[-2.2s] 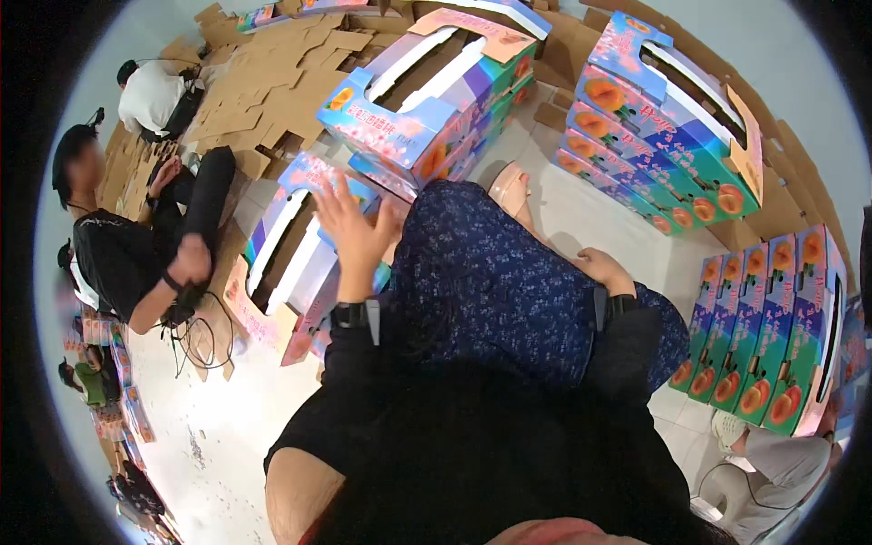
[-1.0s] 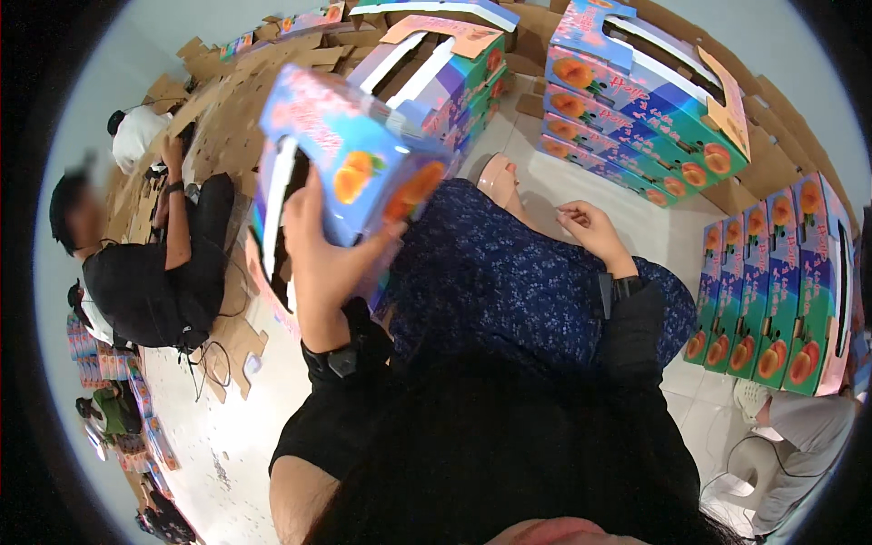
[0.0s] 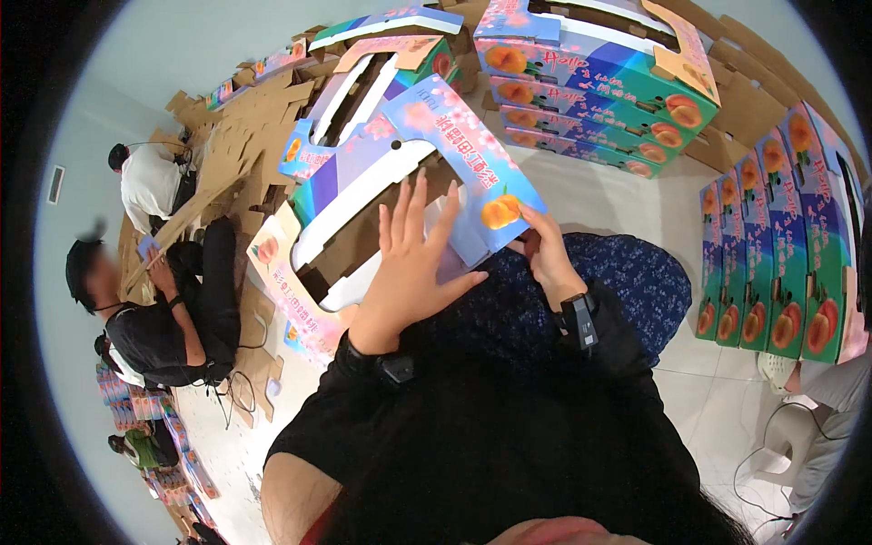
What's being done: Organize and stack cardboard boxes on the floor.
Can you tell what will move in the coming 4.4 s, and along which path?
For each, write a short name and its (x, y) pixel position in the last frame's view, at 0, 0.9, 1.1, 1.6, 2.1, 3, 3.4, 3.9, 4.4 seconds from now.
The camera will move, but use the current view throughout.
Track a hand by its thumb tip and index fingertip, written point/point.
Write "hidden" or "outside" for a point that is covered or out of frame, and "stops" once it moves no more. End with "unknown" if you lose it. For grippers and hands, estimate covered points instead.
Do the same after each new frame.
colorful peach-print cardboard box: (388, 218) (501, 176) (495, 174) (514, 86) (617, 175) (387, 167) (350, 153) (423, 167) (515, 213)
left hand: (476, 276)/(458, 190) (486, 301)/(492, 283) (539, 343)/(557, 333) (493, 290)/(503, 279) (299, 214)/(311, 192) (321, 227)/(330, 197) (308, 235)/(333, 203) (411, 260)/(439, 232) (394, 261)/(420, 243)
right hand: (524, 207)/(512, 195) (641, 205)/(661, 192) (667, 210)/(654, 184) (713, 210)/(675, 179) (786, 272)/(794, 231) (654, 212)/(630, 196) (443, 303)/(473, 210) (551, 236)/(553, 206) (699, 278)/(692, 243)

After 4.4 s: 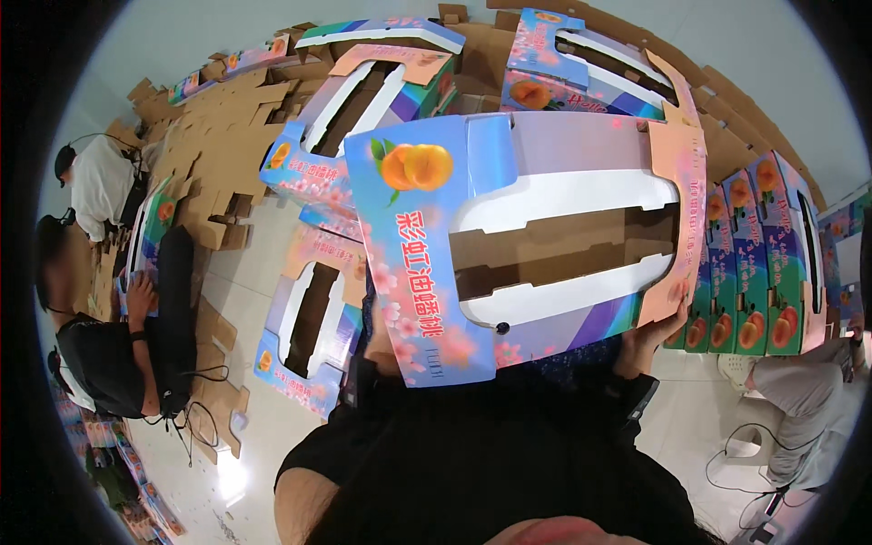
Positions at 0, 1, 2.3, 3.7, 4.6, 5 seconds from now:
colorful peach-print cardboard box: (529, 243) (342, 130) (355, 98) (338, 116) stops
left hand: (418, 290)/(434, 269) (299, 203)/(312, 193) (329, 150)/(270, 147) (292, 207)/(284, 206) (271, 198)/(284, 196) (292, 216)/(293, 222)
right hand: (683, 298)/(676, 269) (421, 294)/(422, 225) (471, 292)/(466, 283) (437, 178)/(407, 180) (417, 166)/(388, 172) (417, 163)/(390, 169)

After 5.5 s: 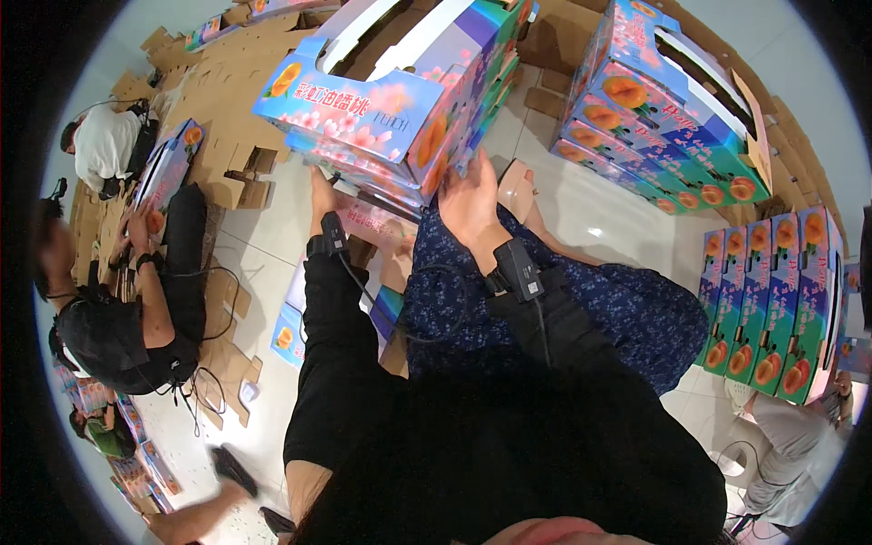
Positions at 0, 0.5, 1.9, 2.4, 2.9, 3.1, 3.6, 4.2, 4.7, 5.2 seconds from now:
left hand: (322, 151)/(339, 150) (305, 160)/(309, 157) (298, 149)/(312, 145) (344, 180)/(333, 173) (436, 207)/(381, 192) (445, 203)/(385, 188) (440, 205)/(392, 188) (440, 203)/(391, 191) (437, 206)/(385, 200) (433, 205)/(385, 194)
right hand: (484, 151)/(458, 141) (472, 149)/(453, 143) (444, 174)/(442, 158) (449, 169)/(452, 156) (489, 156)/(463, 156) (513, 145)/(494, 147) (498, 101)/(490, 104) (499, 98)/(484, 103) (517, 106)/(516, 108) (496, 80)/(484, 82)

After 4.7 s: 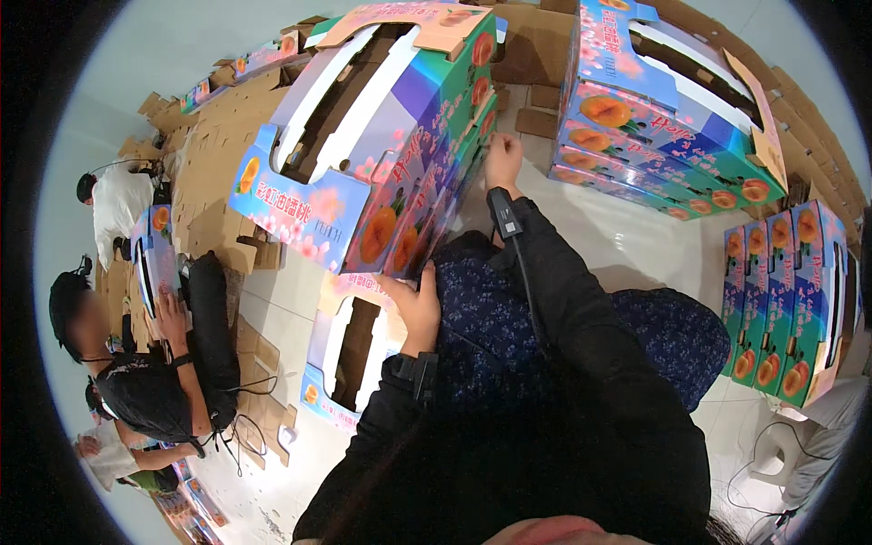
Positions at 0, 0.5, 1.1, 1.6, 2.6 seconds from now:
left hand: (429, 265)/(381, 261) (426, 263)/(379, 257) (425, 263)/(377, 256) (429, 267)/(378, 264) outside/(212, 534)
right hand: (501, 137)/(502, 137) (473, 114)/(462, 117) (495, 115)/(495, 116) (447, 113)/(472, 89) (489, 384)/(486, 378)

